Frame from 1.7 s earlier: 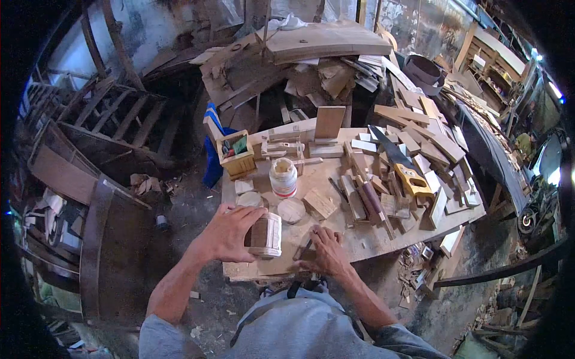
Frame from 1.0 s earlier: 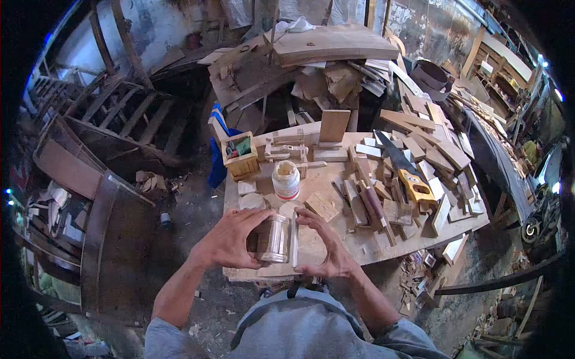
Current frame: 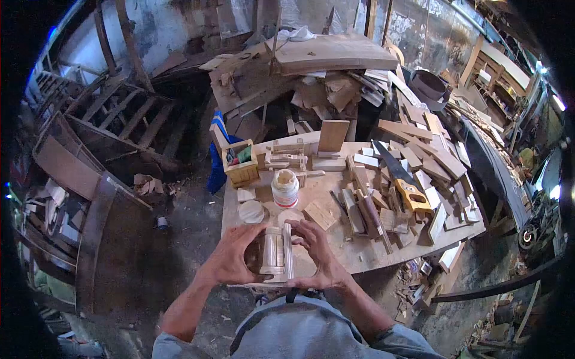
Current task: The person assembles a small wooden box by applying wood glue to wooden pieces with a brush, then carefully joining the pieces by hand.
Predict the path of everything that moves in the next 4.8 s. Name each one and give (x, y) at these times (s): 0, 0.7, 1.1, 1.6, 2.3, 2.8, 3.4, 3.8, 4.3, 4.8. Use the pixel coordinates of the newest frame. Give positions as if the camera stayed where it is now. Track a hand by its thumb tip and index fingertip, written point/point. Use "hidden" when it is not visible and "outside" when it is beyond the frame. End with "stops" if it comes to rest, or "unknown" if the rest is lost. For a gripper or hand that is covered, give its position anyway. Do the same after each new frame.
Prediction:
right hand: (291, 286)/(298, 221) (289, 292)/(288, 231) (297, 253)/(296, 240) (293, 249)/(288, 246) (296, 249)/(292, 247) (297, 247)/(292, 240) (288, 254)/(287, 251) stops

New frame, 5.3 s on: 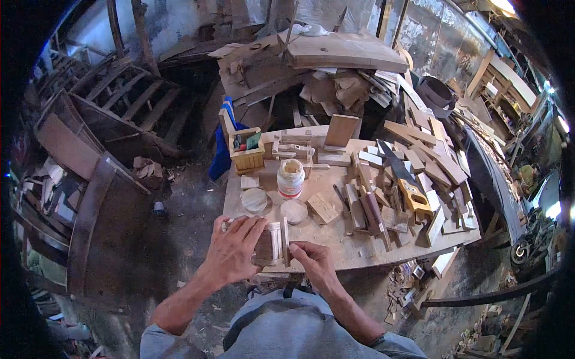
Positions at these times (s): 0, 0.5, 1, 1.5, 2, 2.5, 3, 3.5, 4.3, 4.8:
small wooden box assembly: (261, 242) (261, 244) (236, 228) (248, 229) stops
thin flat wooden strip: (286, 241) (286, 243) (274, 236) (274, 236) (274, 236) (277, 239) stops
left hand: (259, 264)/(264, 220) (258, 264)/(263, 220) (241, 251)/(252, 210) (253, 248)/(270, 212) (252, 250)/(266, 215) (227, 253)/(234, 199) (221, 249)/(224, 202) (221, 247)/(224, 207) stops
right hand: (291, 248)/(286, 246) (289, 249)/(282, 248) (323, 235)/(314, 236) (321, 242)/(315, 244) (313, 242)/(307, 243) (302, 241)/(302, 238) (285, 240)/(286, 234) (293, 244)/(295, 225) (269, 261)/(282, 212) (279, 260)/(290, 213)

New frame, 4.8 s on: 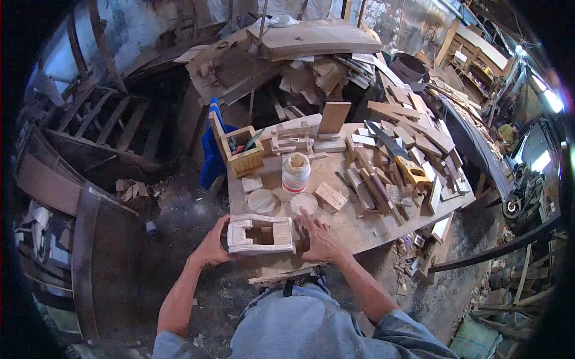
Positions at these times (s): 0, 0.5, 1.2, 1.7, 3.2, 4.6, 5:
small wooden box assembly: (261, 234) (262, 234) (266, 235) (268, 234) (264, 235) (282, 235) (282, 235)
left hand: (241, 258)/(235, 217) (242, 258)/(235, 216) (273, 258)/(271, 215) (271, 257)/(272, 216) (240, 259)/(230, 216) (418, 216)/(419, 209) (421, 214)/(422, 208)
right hand: (303, 257)/(304, 207) (300, 259)/(300, 209) (301, 257)/(293, 213) (300, 253)/(295, 213) (297, 257)/(302, 251) (421, 209)/(421, 198) (424, 213)/(426, 207)

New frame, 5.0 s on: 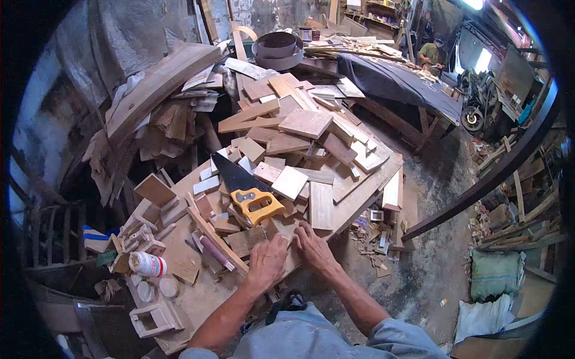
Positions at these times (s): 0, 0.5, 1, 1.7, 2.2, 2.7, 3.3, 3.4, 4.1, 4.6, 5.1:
left hand: (284, 255)/(283, 246) (154, 299)/(148, 289) (157, 335)/(143, 306) (157, 337)/(143, 306) (160, 336)/(146, 307) (161, 335)/(147, 307) (161, 334)/(147, 307) (161, 334)/(147, 308) (148, 338)/(127, 300) (145, 347)/(124, 317) (159, 339)/(135, 312)
right hand: (299, 243)/(299, 234) (263, 276)/(263, 273) (173, 318)/(167, 300) (198, 306)/(198, 300) (208, 300)/(207, 297) (163, 307)/(162, 303) (179, 325)/(173, 323) (181, 329)/(173, 327) (189, 323)/(184, 316) (177, 323)/(165, 304) (173, 307)/(169, 300)

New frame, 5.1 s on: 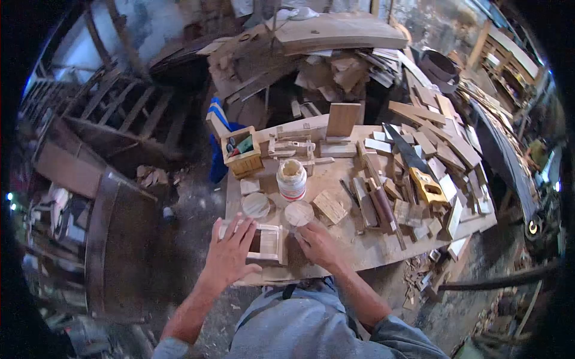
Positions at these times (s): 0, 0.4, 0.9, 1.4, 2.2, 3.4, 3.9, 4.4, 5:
left hand: (259, 268)/(252, 224) (267, 266)/(266, 225) (265, 264)/(267, 222) (206, 231)/(204, 229) (218, 238)/(225, 239) (229, 264)/(219, 215) (230, 267)/(218, 221) stops
right hand: (301, 238)/(298, 229) (304, 246)/(298, 229) (291, 256)/(288, 224) (289, 248)/(290, 245) (284, 245)/(286, 243) (286, 273)/(293, 230) (288, 270)/(286, 229) (289, 268)/(281, 224) (294, 265)/(283, 223)

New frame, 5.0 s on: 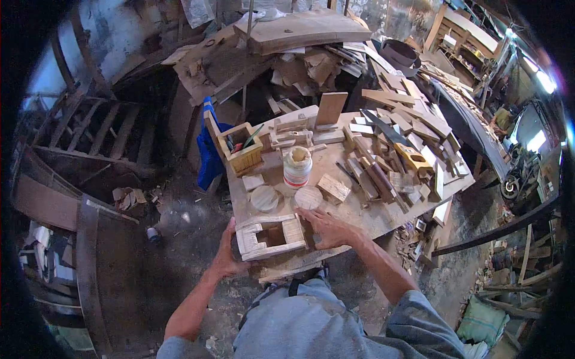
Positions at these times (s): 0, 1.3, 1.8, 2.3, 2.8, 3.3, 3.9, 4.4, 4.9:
left hand: (255, 267)/(234, 219) (250, 222)/(258, 223) (249, 225)/(260, 230) (249, 226)/(262, 225) (251, 225)/(264, 227) (250, 225)/(264, 229) (233, 233)/(248, 226) stops
right hand: (316, 247)/(299, 208) (259, 273)/(270, 260) (248, 268)/(277, 265) (244, 268)/(274, 265) (244, 270)/(274, 264) (242, 262)/(276, 262) (234, 263)/(267, 267) (233, 264)/(263, 264) (235, 264)/(261, 264)

